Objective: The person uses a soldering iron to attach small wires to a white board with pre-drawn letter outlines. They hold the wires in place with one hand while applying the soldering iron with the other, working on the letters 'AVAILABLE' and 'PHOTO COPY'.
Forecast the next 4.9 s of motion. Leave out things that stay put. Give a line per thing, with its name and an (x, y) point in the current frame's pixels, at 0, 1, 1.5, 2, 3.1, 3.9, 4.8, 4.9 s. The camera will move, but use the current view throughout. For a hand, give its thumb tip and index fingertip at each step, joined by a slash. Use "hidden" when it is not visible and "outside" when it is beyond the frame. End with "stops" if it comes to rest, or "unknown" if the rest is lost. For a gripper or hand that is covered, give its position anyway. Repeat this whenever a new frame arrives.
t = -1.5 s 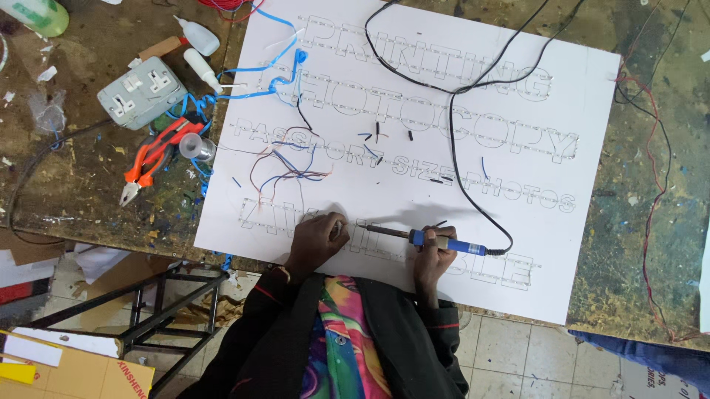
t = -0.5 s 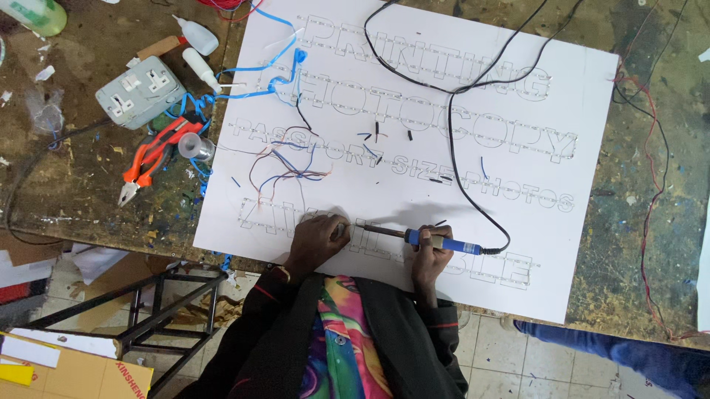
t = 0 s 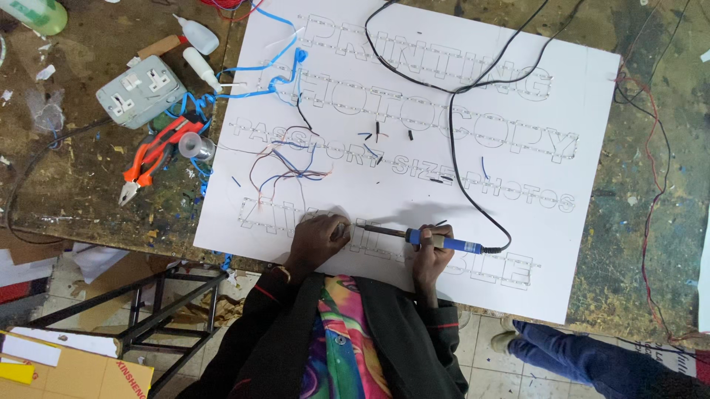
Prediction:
blue-handled soldering iron: (420, 237) (419, 237) (421, 235) (420, 236) (458, 237) (483, 129) (435, 126) (436, 125)
thin silver solder wire: (277, 163) (278, 163) (278, 163) (278, 163) (272, 155) (276, 135) (278, 143) (276, 143)
left hand: (348, 227)/(346, 224) (342, 225)/(342, 224) (345, 226)/(343, 224) (346, 225)/(344, 223) (337, 216)/(337, 212) (362, 150)/(374, 132) (361, 153)/(359, 151) (361, 153)/(360, 150)
right hand: (428, 226)/(427, 236) (424, 226)/(426, 235) (430, 226)/(430, 235) (426, 225)/(428, 233) (472, 228)/(472, 237) (497, 118)/(491, 127) (442, 106)/(435, 118) (446, 106)/(439, 117)

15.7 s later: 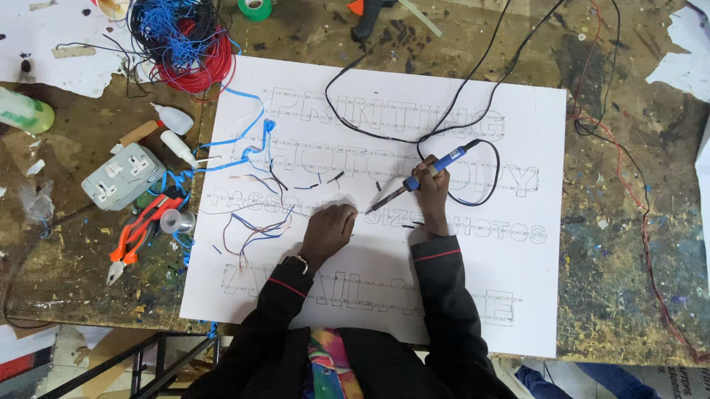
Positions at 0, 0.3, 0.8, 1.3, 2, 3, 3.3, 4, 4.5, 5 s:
blue-handled soldering iron: (418, 180) (419, 179) (418, 178) (423, 178) (431, 211) (430, 211) (435, 212) (451, 203) (464, 163) (463, 159)
left hand: (354, 216)/(354, 212) (356, 215)/(356, 212) (356, 216)/(356, 213) (353, 213)/(352, 209) (349, 213)/(348, 210) (350, 211)/(350, 208) (350, 212)/(350, 207) (335, 204)/(337, 202) (377, 198)/(387, 189) (342, 183)/(348, 182)
right hand: (420, 161)/(420, 168) (420, 161)/(420, 169) (420, 159)/(420, 168) (427, 158)/(425, 168) (440, 197)/(435, 205) (437, 197)/(434, 208) (444, 199)/(440, 209) (463, 192)/(458, 199) (484, 153)/(473, 160) (478, 148)/(466, 155)

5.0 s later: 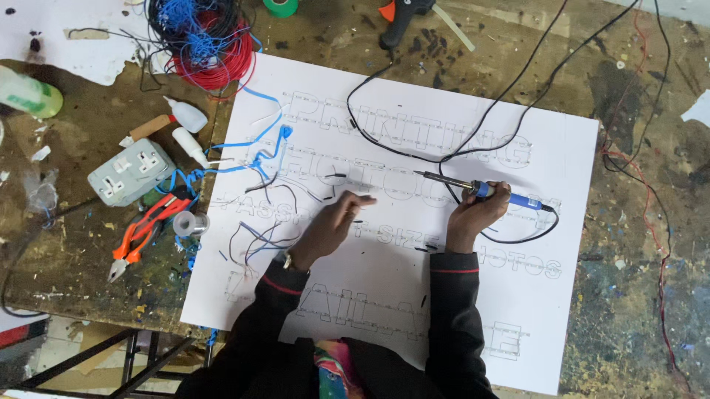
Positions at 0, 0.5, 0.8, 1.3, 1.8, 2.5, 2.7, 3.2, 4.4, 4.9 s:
blue-handled soldering iron: (487, 191) (478, 180) (439, 182) (496, 161) (475, 164) (456, 161) (460, 161) (472, 159) (489, 165) (480, 167)
thin silver solder wire: hidden hidden hidden hidden (278, 191) (286, 193) (286, 193) (289, 189) (299, 189) (309, 187)
tangled blue backing strip: (268, 153) (244, 148) (257, 158) stops
left hand: (360, 208)/(366, 206) (335, 181)/(341, 175) (376, 191)/(384, 183) (368, 182)/(375, 166) (365, 152)/(363, 152) (383, 178)/(382, 178) (373, 172)/(375, 171) (377, 163)/(379, 163) (401, 167)/(398, 169) (411, 185)/(407, 185)
right hand: (504, 181)/(491, 187) (493, 172)/(482, 178) (453, 175)/(437, 181) (516, 160)/(501, 160) (489, 150)/(479, 159) (462, 144)/(458, 156) (468, 143)/(464, 154) (484, 143)/(479, 152) (504, 146)/(494, 157) (488, 149)/(483, 158)

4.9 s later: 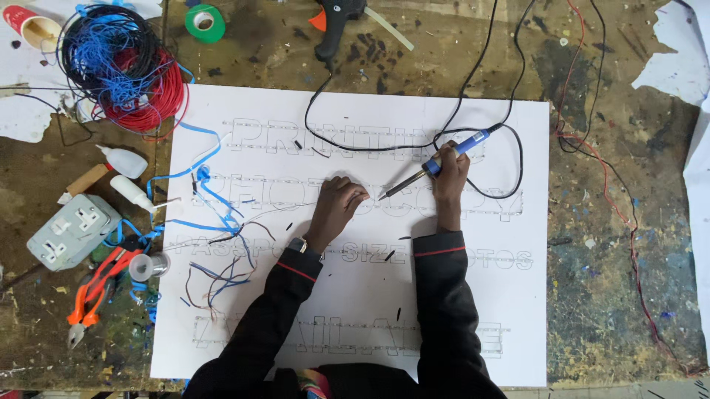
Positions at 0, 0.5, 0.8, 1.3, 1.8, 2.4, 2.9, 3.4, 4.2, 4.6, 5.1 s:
blue-handled soldering iron: (438, 163) (447, 161) (453, 156) (436, 128) (433, 125) stops
thin silver solder wire: (263, 213) (264, 212) (261, 212) (251, 206) (255, 194) (260, 195) stops
left hand: (369, 194)/(365, 194) (370, 189)/(366, 188) (364, 172)/(363, 171) (349, 152)/(345, 151) (360, 147)/(359, 146) stops
right hand: (443, 144)/(439, 154) (453, 143)/(450, 153) (467, 143)/(459, 151) (442, 114)/(433, 123) (444, 106)/(441, 119) (442, 103)/(432, 116) stops

